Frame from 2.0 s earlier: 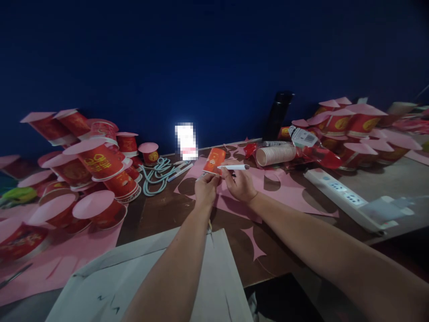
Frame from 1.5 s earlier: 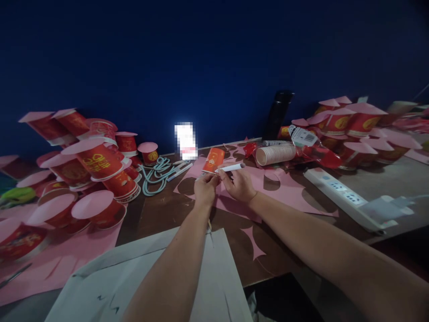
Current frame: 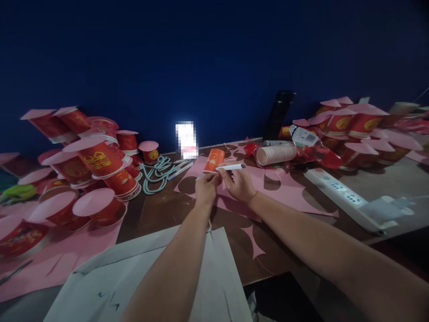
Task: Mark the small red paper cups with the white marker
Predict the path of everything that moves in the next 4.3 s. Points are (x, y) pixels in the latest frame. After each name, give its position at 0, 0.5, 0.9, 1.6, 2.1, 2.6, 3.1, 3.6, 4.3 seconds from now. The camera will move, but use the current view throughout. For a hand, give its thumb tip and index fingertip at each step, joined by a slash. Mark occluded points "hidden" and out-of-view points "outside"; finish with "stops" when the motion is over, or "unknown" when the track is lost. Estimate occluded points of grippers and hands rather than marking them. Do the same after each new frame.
left hand: (220, 174)/(221, 178) (220, 172)/(219, 175) (221, 173)/(221, 175) (220, 173)/(220, 175) (219, 171)/(216, 174) stops

